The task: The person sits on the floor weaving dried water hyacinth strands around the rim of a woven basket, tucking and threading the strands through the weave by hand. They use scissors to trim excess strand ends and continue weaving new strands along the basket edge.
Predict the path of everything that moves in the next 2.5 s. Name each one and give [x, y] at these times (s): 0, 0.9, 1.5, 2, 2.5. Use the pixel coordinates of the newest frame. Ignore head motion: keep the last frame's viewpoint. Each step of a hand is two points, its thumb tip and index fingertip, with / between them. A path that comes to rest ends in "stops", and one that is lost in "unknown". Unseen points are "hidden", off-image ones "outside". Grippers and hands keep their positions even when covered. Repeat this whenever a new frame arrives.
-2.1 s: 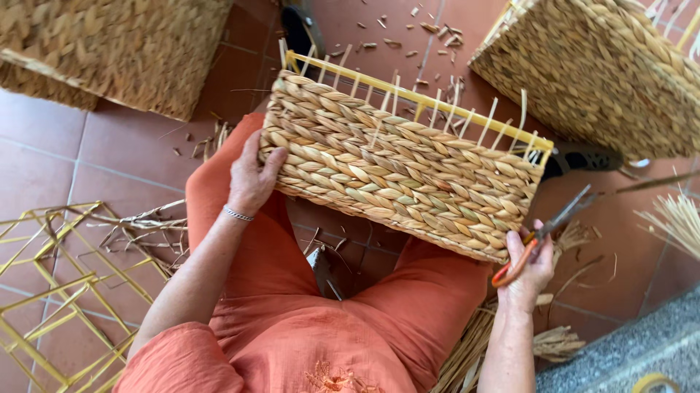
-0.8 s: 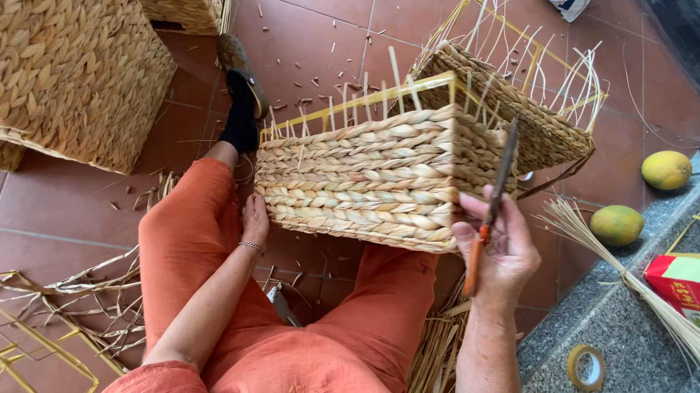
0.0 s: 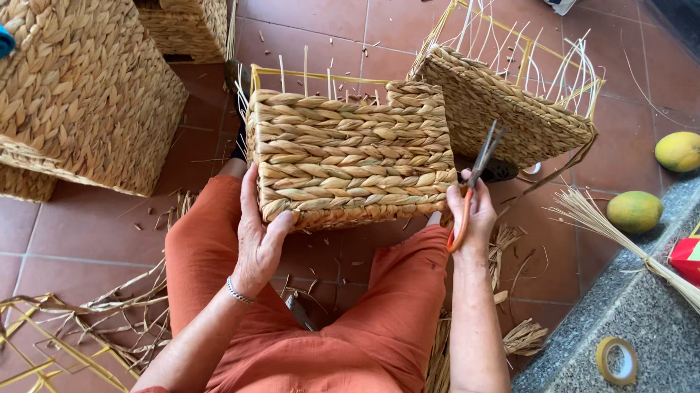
woven basket with yellow frame: [350, 153] [389, 267] [390, 276] [384, 263] [382, 260]
orange-handled scissors: [470, 191] [469, 338] [462, 351] [422, 371] [418, 360]
left hand: [289, 216]/[257, 167] [299, 289]/[286, 256] [301, 292]/[287, 260] [296, 283]/[278, 243] [292, 283]/[276, 244]
right hand: [452, 190]/[465, 176] [447, 340]/[477, 325] [441, 350]/[475, 338] outside/[422, 366] [413, 381]/[417, 351]

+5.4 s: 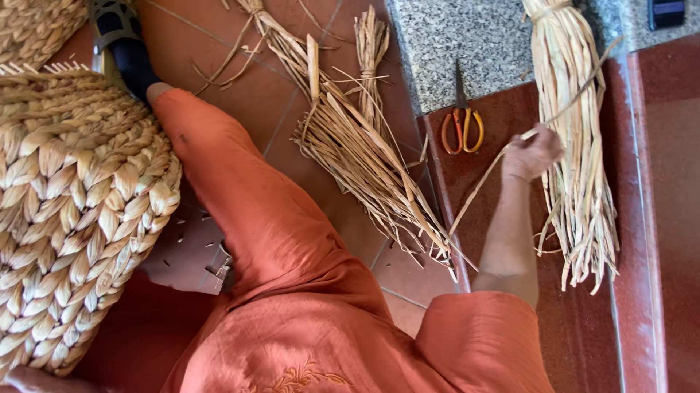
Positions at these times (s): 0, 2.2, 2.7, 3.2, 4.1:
woven basket with yellow frame: [77, 207] hidden hidden hidden outside
dried hyacinth strand: hidden hidden hidden [84, 344] outside
left hand: [26, 367]/outside [106, 364]/[75, 364] [97, 334]/[86, 337] [86, 338]/[95, 342] outside

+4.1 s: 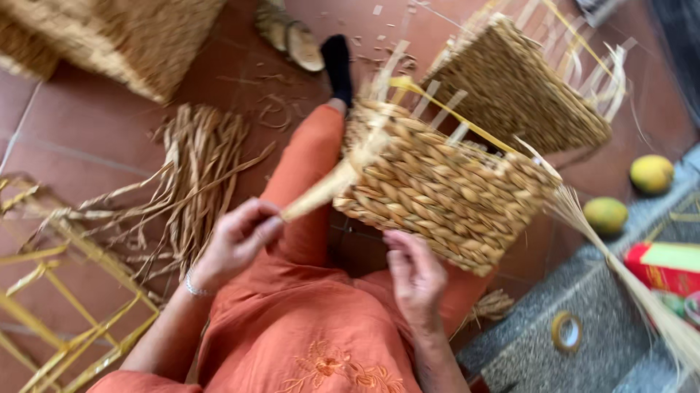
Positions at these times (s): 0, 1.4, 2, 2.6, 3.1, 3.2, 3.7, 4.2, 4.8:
woven basket with yellow frame: [443, 191] [450, 197] [441, 192] [446, 187] [453, 188] [453, 190] [446, 190] [455, 186] [448, 159]
dried hyacinth strand: [323, 191] [492, 260] [491, 236] [446, 236] [401, 213] [391, 204] [303, 66] [320, 55] [391, 88]
left hand: [280, 222]/[283, 218] [444, 142]/[446, 137] [379, 130]/[378, 130] [345, 120]/[357, 110] [421, 186]/[454, 160] [426, 160]/[445, 143] [433, 118]/[443, 92] [426, 133]/[437, 111] [309, 59]/[303, 69]
right hand: [399, 251]/[399, 234] [485, 153]/[489, 151] [461, 144]/[485, 151] [443, 184]/[442, 176] [430, 182]/[433, 177] [449, 163]/[454, 154] [451, 136]/[455, 127] [443, 128]/[442, 116] [461, 108]/[459, 108]

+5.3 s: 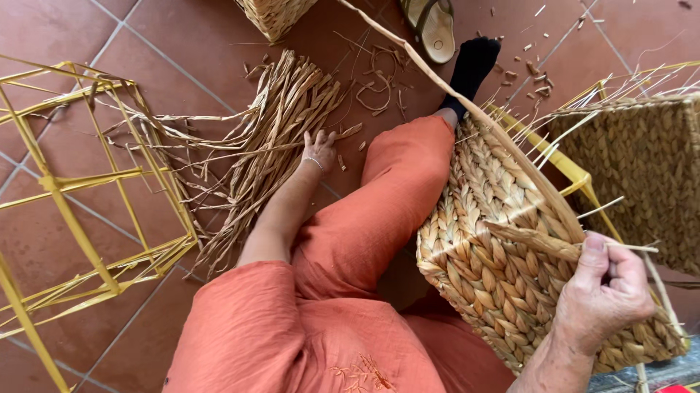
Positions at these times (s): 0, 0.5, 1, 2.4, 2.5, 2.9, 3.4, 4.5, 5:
woven basket with yellow frame: [525, 251] [530, 276] [532, 334] [528, 326] [528, 320] [525, 321] [530, 320] [531, 248] [542, 278]
dried hyacinth strand: [470, 109] [502, 130] [459, 120] [439, 102] [433, 94] [371, 174] [353, 163] [422, 166] [418, 179]
dried hyacinth strand: hidden [310, 69] [447, 161] [567, 249] [574, 246] [566, 235] [527, 230] [545, 196] [551, 195]
left hand: [335, 153]/[336, 143] [309, 99]/[316, 85] [557, 274]/[568, 266] [548, 251]/[585, 228] [559, 241]/[598, 216] [528, 268]/[537, 265] [519, 220]/[505, 203] [318, 155]/[322, 133] [297, 122]/[298, 108]
right hand: [594, 240]/[593, 245] [583, 257]/[591, 251] [569, 292]/[582, 297] [555, 277]/[571, 264] [561, 271]/[574, 260] [565, 263]/[572, 256] [559, 242]/[558, 244] [587, 228]/[586, 232] [600, 238]/[633, 238]

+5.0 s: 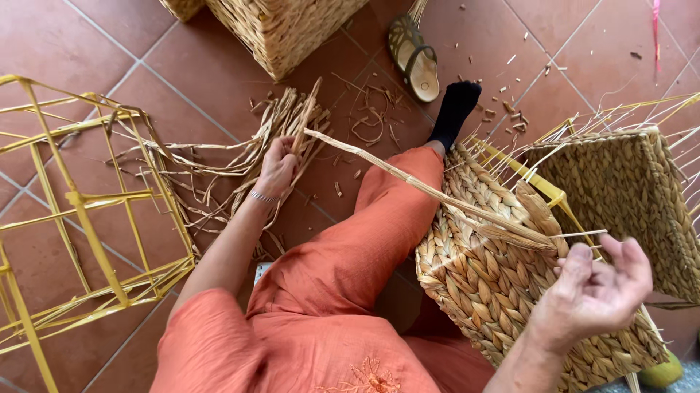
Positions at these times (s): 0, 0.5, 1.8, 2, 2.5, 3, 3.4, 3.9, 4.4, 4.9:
woven basket with yellow frame: [525, 267] [525, 267] [525, 267] [518, 305] [517, 309] [513, 311] [513, 310] [520, 309] stops
dried hyacinth strand: [421, 186] [421, 186] [421, 186] [447, 217] [380, 177] [364, 196] [453, 232] [454, 220] hidden hidden
dried hyacinth strand: [305, 118] [365, 222] [419, 274] [346, 206] [489, 172] [462, 159] [474, 178] [464, 114] [598, 230] [649, 237]
left hand: [300, 148]/[302, 136] [312, 225]/[324, 221] [417, 277]/[429, 265] [431, 235]/[468, 228] [536, 255]/[551, 252] [520, 263]/[541, 258] [467, 253]/[464, 231] [514, 195]/[525, 177] [517, 254]/[559, 253] [502, 226]/[531, 218]
right hand: [579, 243]/[607, 242] [422, 252]/[424, 216] [451, 288]/[462, 281] [544, 263]/[557, 256] [544, 270]/[556, 276] [553, 255]/[565, 255] [548, 241]/[554, 233] [527, 255]/[543, 239] [533, 270]/[548, 266] [514, 266]/[532, 266]

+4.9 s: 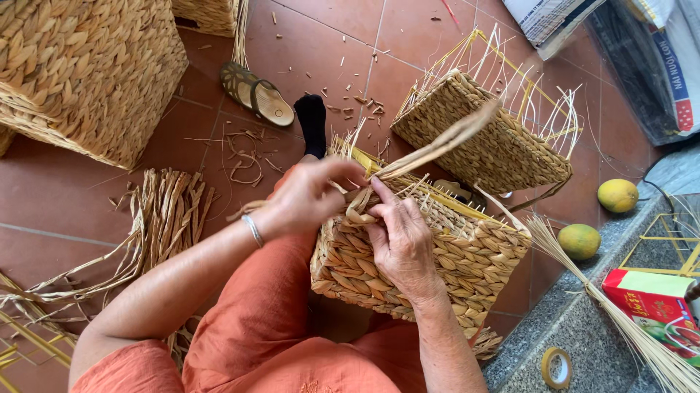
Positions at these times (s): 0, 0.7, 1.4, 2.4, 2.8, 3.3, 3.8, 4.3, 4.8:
woven basket with yellow frame: [416, 246] [415, 242] [413, 242] [411, 242] [410, 245] [409, 248] [410, 244] [411, 222] [378, 213]
dried hyacinth strand: [432, 150] [460, 158] [292, 146] [263, 163] [233, 163] [260, 165] [262, 152] [354, 141] [347, 193]
left hand: [343, 193]/[360, 176] [358, 176]/[365, 178] [262, 142]/[260, 135] [326, 225]/[322, 192] [340, 193]/[353, 155] [350, 175]/[355, 157] [349, 163]/[343, 154] [259, 147]/[261, 145] [286, 167]/[277, 160]
right hand: [365, 220]/[376, 213] [364, 207]/[376, 185] [395, 197]/[400, 184] [368, 183]/[373, 181] [370, 183]/[374, 178] [365, 185]/[368, 172] [362, 183]/[377, 173] [463, 184]/[482, 176] [502, 253]/[516, 241]

